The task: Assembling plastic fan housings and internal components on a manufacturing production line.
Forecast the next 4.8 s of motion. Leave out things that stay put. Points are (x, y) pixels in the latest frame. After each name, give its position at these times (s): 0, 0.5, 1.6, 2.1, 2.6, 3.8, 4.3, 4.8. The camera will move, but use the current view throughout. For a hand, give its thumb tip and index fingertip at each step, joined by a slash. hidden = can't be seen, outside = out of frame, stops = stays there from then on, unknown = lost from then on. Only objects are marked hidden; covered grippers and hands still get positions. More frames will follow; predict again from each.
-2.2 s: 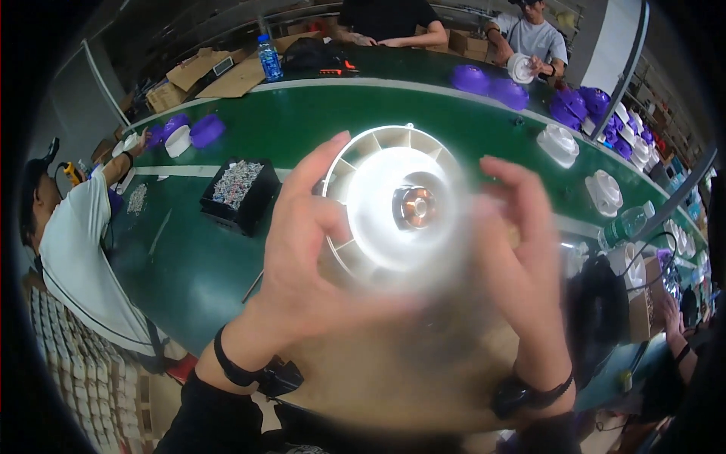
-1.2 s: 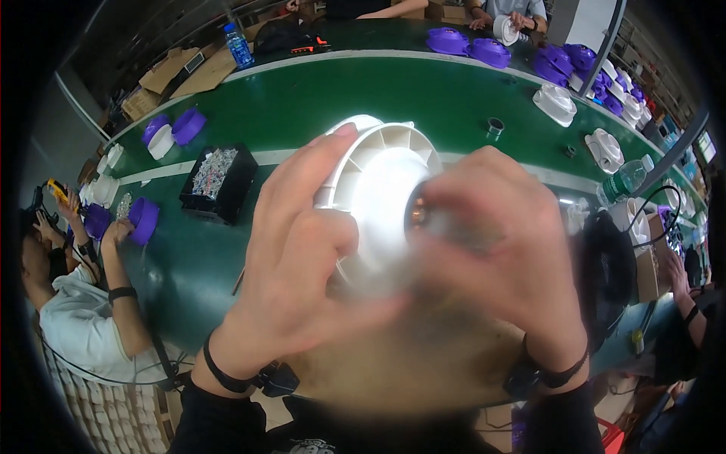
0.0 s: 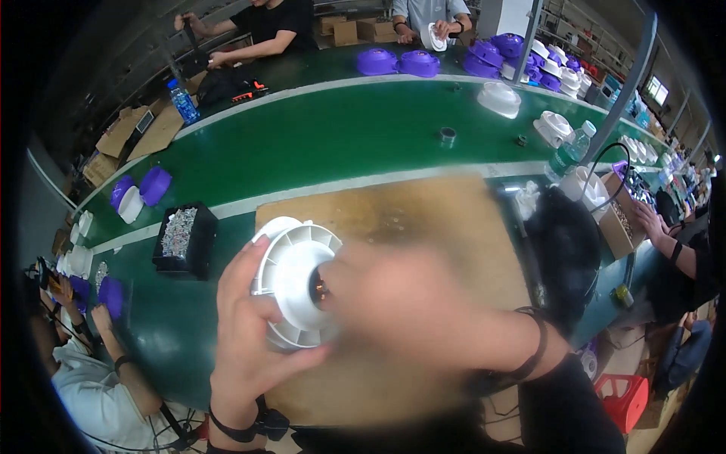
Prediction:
white plastic fan housing: (297, 284) (284, 283) (241, 289) (113, 319) (143, 323) (201, 302) stops
small motor with copper coils: (320, 287) (322, 281) (301, 289) (108, 299) (160, 317) (241, 310) stops
thin metal hex key: (215, 325) (215, 325) (215, 325) (215, 325) hidden (258, 306) (266, 295) (258, 299)
left hand: (319, 342)/(276, 312) (324, 356)/(264, 285) (205, 343)/(236, 254) (81, 361)/(93, 294) (101, 348)/(119, 294) (166, 339)/(197, 259) (168, 333)/(194, 267) (142, 318)/(182, 254)
right hand: (359, 301)/(354, 288) (330, 298)/(339, 271) (309, 307)/(308, 279) (242, 300)/(239, 294) (227, 288)/(224, 279) (304, 315)/(298, 312) (288, 295)/(297, 301) (288, 310)/(307, 315)

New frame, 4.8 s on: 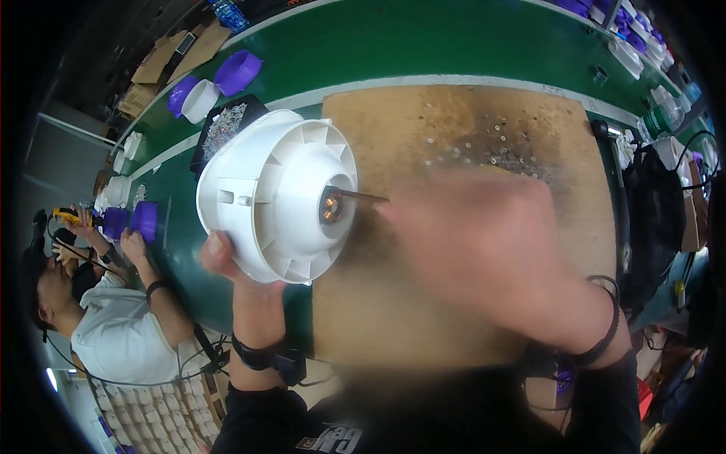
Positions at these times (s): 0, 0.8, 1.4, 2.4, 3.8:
white plastic fan housing: (278, 197) (244, 196) (250, 205) (284, 179) (333, 140)
small motor with copper coils: (331, 208) (274, 180) hidden (292, 156) hidden
thin metal hex key: (369, 197) (318, 161) (347, 130) stops
left hand: (181, 237)/(247, 139) (168, 220)/(224, 149) (203, 269)/(250, 154) (207, 188)/(280, 129) (273, 223)/(315, 186)
right hand: (408, 216)/(436, 225) (334, 138)/(335, 125) (323, 220)/(334, 188) (415, 181)/(421, 166) (307, 3)/outside

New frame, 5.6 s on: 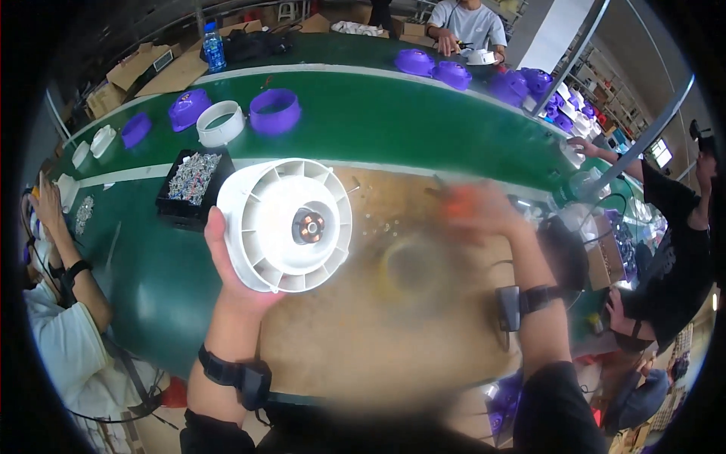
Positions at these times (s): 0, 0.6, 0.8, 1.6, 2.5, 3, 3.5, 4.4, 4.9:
white plastic fan housing: (286, 225) (262, 216) (259, 216) (266, 221) (270, 227) (270, 227) (294, 224) (227, 206) (349, 170)
small motor with copper coils: (309, 227) (286, 216) (290, 219) (303, 225) (384, 231) (379, 230) (367, 228) (372, 193) (525, 169)
orange-handled pliers: (456, 204) (466, 213) (402, 278) (397, 277) (373, 270) (370, 270) (374, 263) (416, 228) (497, 194)
left hand: (207, 206)/(279, 176) (181, 209)/(249, 172) (165, 213)/(240, 163) (167, 217)/(246, 165) (207, 244)/(242, 178) (207, 240)/(243, 180) (256, 232)/(291, 173) (154, 208)/(202, 157) (263, 141)/(308, 132)
right hand: (453, 224)/(461, 192) (541, 210)/(410, 220) (499, 297)/(355, 299) (416, 326)/(404, 256) (397, 300)/(408, 237) (388, 305)/(403, 247) (390, 299)/(401, 248) (430, 264)/(441, 214) (483, 199)/(515, 189)

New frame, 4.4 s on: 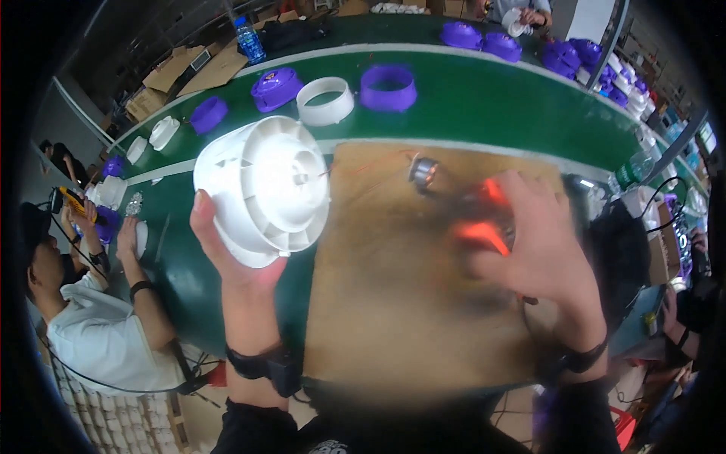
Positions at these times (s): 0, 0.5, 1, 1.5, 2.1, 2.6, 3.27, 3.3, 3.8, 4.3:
white plastic fan housing: (263, 191) (374, 148) (502, 117) (533, 124) stops
small motor with copper coils: (423, 171) (586, 148) stops
orange-handled pliers: (474, 210) (558, 174) (578, 146) (546, 157) (554, 152) (544, 147) (526, 131) (530, 132) (473, 161) (435, 190)
purple plastic fan housing: (277, 89) (277, 89) (277, 89) (277, 89) (277, 89) (315, 65) (425, 124) (427, 133) (341, 221) (320, 243)
small motor with copper coils: (272, 76) (272, 76) (272, 76) (272, 76) (272, 76) (306, 57) (438, 127) (441, 138) (353, 239) (326, 257)
left hand: (189, 197)/(241, 144) (306, 123)/(353, 110) (471, 105)/(459, 105) (420, 98)/(418, 96) (296, 101)/(286, 87) (311, 103)/(293, 91) (383, 197)/(362, 182) (384, 205)/(363, 188) (232, 195)/(345, 163) (227, 212)/(328, 183)
right hand: (488, 250)/(500, 194) (545, 179)/(577, 169) (569, 140)/(572, 146) (568, 151)/(535, 148) (571, 154)/(540, 141) (565, 151)/(528, 144) (491, 165)/(474, 139) (491, 167)/(473, 141) (446, 209)/(427, 175) (406, 241)/(409, 207)

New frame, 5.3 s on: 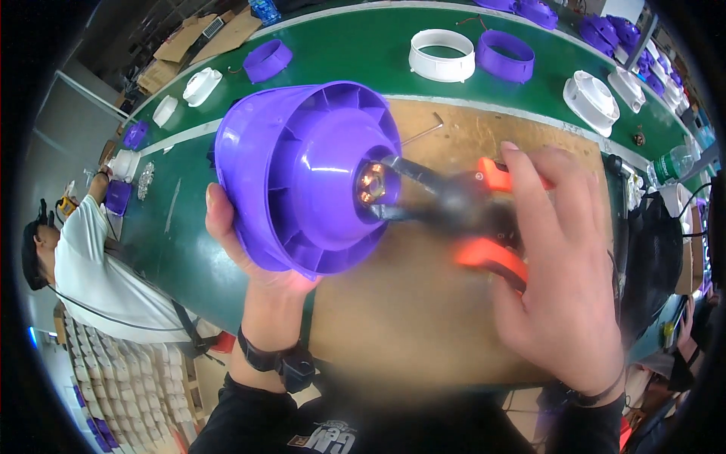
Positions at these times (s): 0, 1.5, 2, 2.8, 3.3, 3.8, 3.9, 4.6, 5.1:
orange-handled pliers: (467, 209) (398, 215) (379, 215) (366, 236) (345, 239) (366, 224) (393, 214) (495, 106) (597, 188)
purple plastic fan housing: (309, 178) hidden hidden (194, 209) (174, 216) (144, 199) (147, 201) (256, 82) (313, 51)
small motor with copper coils: (373, 184) (294, 200) (279, 202) (151, 235) (135, 246) (248, 204) (285, 176) (410, 49) hidden
right hand: (532, 263)/(520, 155) (443, 264)/(436, 160) (441, 265)/(420, 162) (391, 277)/(388, 201) (367, 279)/(370, 222) (401, 262)/(394, 210) (426, 254)/(434, 204) (484, 127)/(504, 100) (635, 193)/(560, 172)

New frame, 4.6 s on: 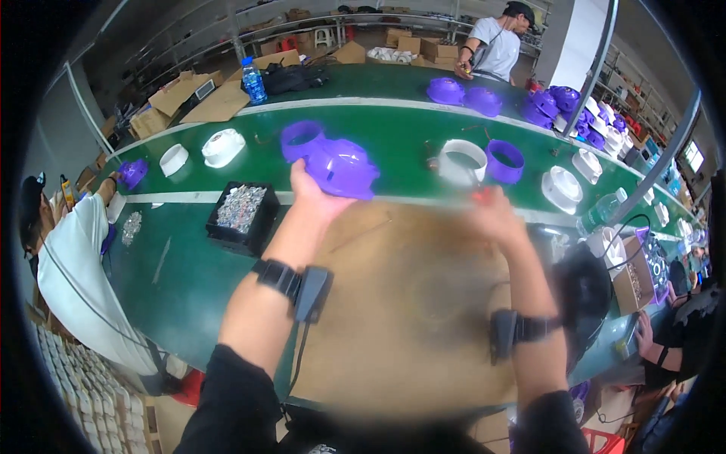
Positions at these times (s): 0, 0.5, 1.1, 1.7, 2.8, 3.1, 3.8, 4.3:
orange-handled pliers: (476, 199) (541, 235) (530, 228) (509, 223) (452, 229) (426, 228) (400, 235) (309, 296)
purple plastic fan housing: (338, 168) (364, 151) stops
white plastic fan housing: (223, 148) (223, 148) (229, 143) (197, 142) (279, 220) (277, 254) (294, 270) (235, 225)
left hand: (306, 154)/(338, 141) (357, 145)/(359, 146) (224, 158)/(225, 149) (204, 171)/(206, 157) (256, 274)/(225, 213) (275, 326)/(233, 257) (254, 282)/(283, 234) (222, 242)/(226, 202)
right hand: (472, 213)/(480, 193) (564, 231)/(520, 232) (558, 232)/(522, 221) (540, 228)/(482, 221) (483, 245)/(417, 244) (379, 274)/(389, 245) (372, 278)/(379, 240) (339, 320)/(285, 326)

